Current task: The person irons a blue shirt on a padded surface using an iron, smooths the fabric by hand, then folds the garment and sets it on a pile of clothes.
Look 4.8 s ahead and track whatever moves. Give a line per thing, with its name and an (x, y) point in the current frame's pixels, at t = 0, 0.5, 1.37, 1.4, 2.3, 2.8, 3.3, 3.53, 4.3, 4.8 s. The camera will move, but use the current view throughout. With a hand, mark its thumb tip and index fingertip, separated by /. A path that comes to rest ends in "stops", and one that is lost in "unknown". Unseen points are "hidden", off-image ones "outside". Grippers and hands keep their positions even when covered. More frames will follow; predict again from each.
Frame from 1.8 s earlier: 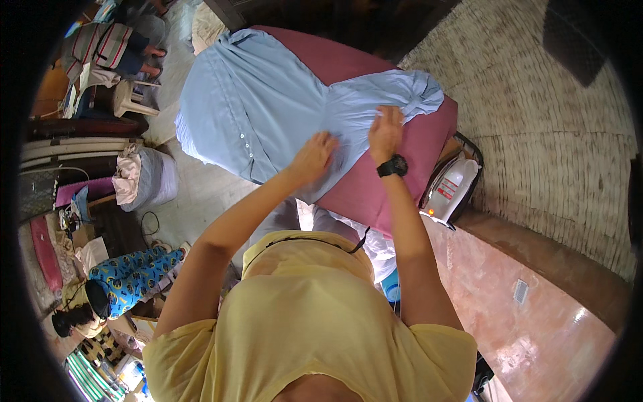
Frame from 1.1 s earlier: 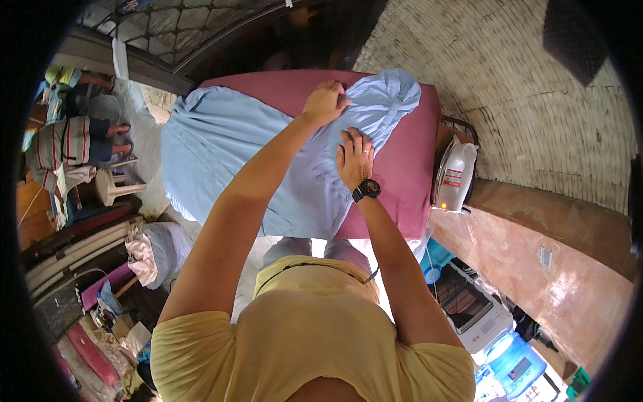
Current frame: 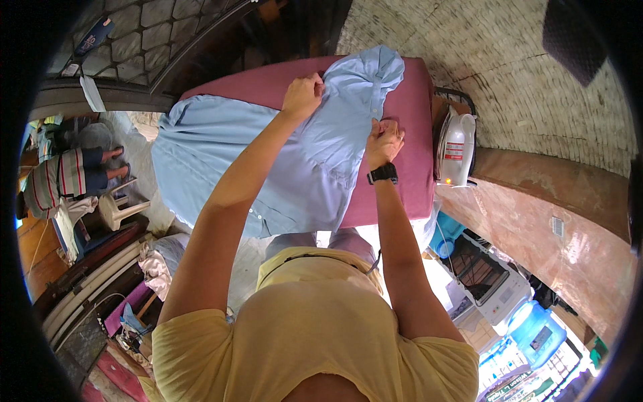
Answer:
light blue button-up shirt: (281, 166) (281, 166) (282, 170) (282, 169) (268, 159) (260, 159) (273, 167) stops
white electric iron: (456, 149) (456, 149) (456, 149) (456, 149) (456, 144) (442, 145) (344, 154) (326, 141) (319, 139) (333, 151)
left hand: (319, 80)/(316, 79) (311, 76)/(304, 75) (313, 110)/(319, 100) (312, 109)/(318, 98) (361, 162)/(367, 133) (357, 197)/(364, 181) (298, 111)/(288, 105) (289, 118)/(279, 117) (267, 119)/(270, 112) (281, 120)/(274, 119)
right hand: (373, 123)/(380, 127) (333, 137)/(340, 121) (327, 134)/(333, 115) (332, 133)/(341, 116) (446, 133)/(467, 144) (438, 119)/(447, 114) (326, 143)/(349, 138) (312, 133)/(335, 126) (303, 131)/(325, 120) (317, 144)/(337, 135)

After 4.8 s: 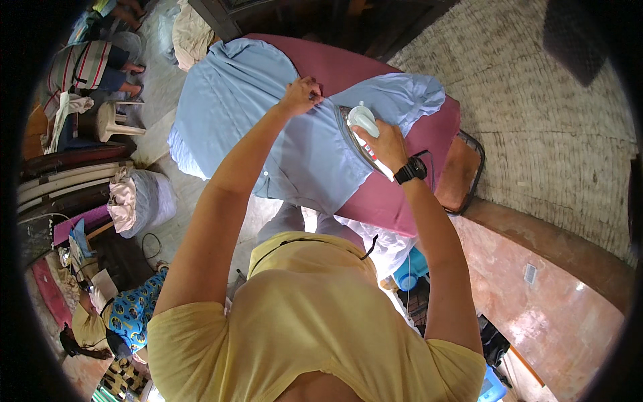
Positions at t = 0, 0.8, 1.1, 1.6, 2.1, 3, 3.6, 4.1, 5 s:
light blue button-up shirt: (291, 136) (282, 133) (284, 134) (295, 140) (286, 131) (314, 136) (318, 128) (310, 129) (298, 130)
white electric iron: (366, 140) (354, 127) (351, 128) (379, 173) (362, 151) (369, 155) (378, 132) (384, 106) (379, 95)
left hand: (322, 100)/(315, 96) (313, 101)/(307, 94) (296, 86)/(301, 81) (331, 103)/(325, 96) (335, 194)/(341, 186) (369, 75)/(369, 74) (398, 65)/(393, 64) (380, 64)/(380, 52) (342, 97)/(336, 94)
right hand: (354, 128)/(370, 131) (346, 124)/(362, 119) (340, 124)/(356, 122) (372, 177)/(384, 169) (350, 141)/(367, 144) (362, 146)/(374, 148) (381, 114)/(379, 123) (385, 84)/(384, 99) (377, 72)/(377, 87)

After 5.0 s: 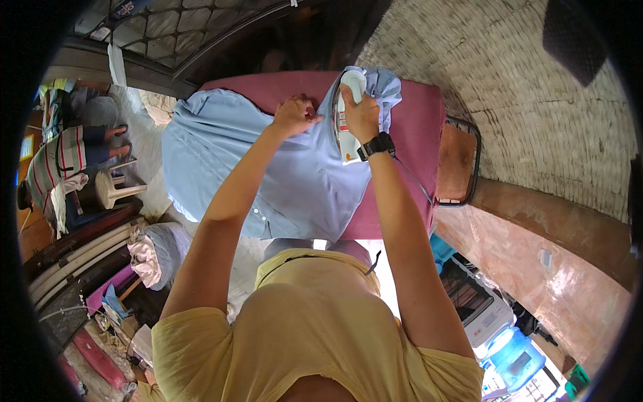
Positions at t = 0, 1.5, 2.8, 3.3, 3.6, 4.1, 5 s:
light blue button-up shirt: (283, 166) (280, 173) (279, 166) (297, 167) (287, 163) (303, 177) (287, 167)
white electric iron: (350, 115) (347, 144) (350, 117) (346, 158) (347, 113) (364, 193) (381, 190)
left hand: (317, 118)/(310, 116) (303, 111)/(297, 110) (298, 100)/(295, 98) (344, 66)/(342, 61) (342, 43)/(344, 38) (383, 109)/(388, 112) (307, 106)/(304, 103)
right hand: (342, 88)/(348, 100) (326, 135)/(339, 135) (341, 88)/(352, 101) (340, 136)/(348, 145) (340, 84)/(352, 99) (356, 190)/(367, 191) (381, 170)/(384, 171)

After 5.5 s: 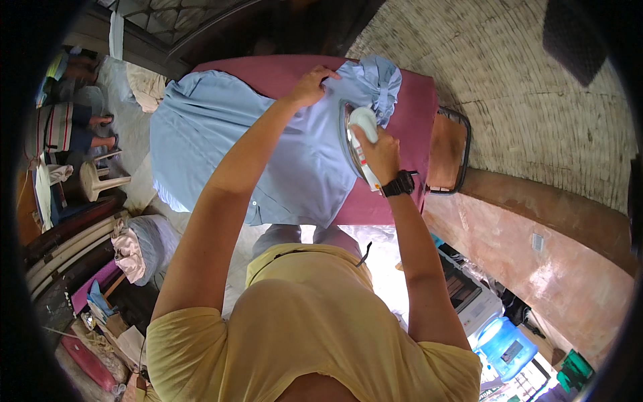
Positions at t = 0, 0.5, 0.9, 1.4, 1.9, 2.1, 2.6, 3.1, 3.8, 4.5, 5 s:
light blue button-up shirt: (281, 151) (271, 151) (267, 153) (272, 147) (272, 147) (272, 147) (272, 147) (272, 147) (272, 147) (264, 146) (261, 162)
white electric iron: (363, 144) (334, 108) (335, 139) (349, 156) (353, 101) (354, 116) (325, 113) (364, 163) (391, 190) (450, 156) (450, 152)
left hand: (323, 84)/(337, 76) (298, 111)/(290, 106) (287, 102)/(283, 93) (278, 84)/(275, 80) (281, 77)/(274, 75) (284, 80)/(276, 77) (279, 80)/(273, 76) (278, 80)/(273, 78) (287, 83)/(279, 82) (289, 101)/(286, 97) (299, 95)/(295, 93)
right hand: (352, 131)/(363, 134) (316, 87)/(334, 96) (323, 127)/(332, 125) (336, 144)/(342, 147) (341, 73)/(351, 84) (340, 92)/(348, 100) (305, 92)/(318, 100) (355, 149)/(363, 150) (391, 178)/(391, 180) (459, 130)/(457, 145) (443, 142)/(461, 143)

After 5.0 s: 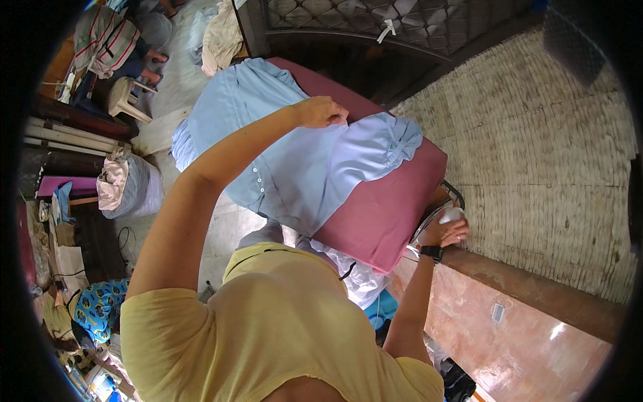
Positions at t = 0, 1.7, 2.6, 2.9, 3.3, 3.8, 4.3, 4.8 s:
light blue button-up shirt: (289, 156) (229, 114) (340, 116) (364, 216) outside outside outside outside
right hand: (437, 211)/(452, 216) (453, 196)/(436, 207) (461, 330)/(445, 327) (399, 399)/(388, 394) outside outside outside outside

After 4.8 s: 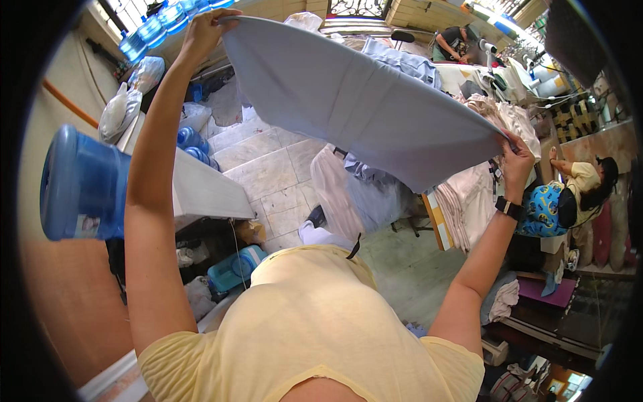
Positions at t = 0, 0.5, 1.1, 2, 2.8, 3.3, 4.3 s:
light blue button-up shirt: (357, 111) (401, 57) outside (412, 33) (410, 85) (416, 115) hidden
left hand: (233, 22)/(236, 13) outside outside (400, 5)/(402, 7) (376, 81)/(387, 68) (396, 211)/(409, 210) (418, 363)/(420, 367)
right hand: (500, 136)/(502, 127) (525, 131)/(529, 130) (478, 120)/(483, 121) (365, 95)/(370, 96) (339, 190)/(339, 195) (322, 290)/(318, 293) (356, 398)/outside

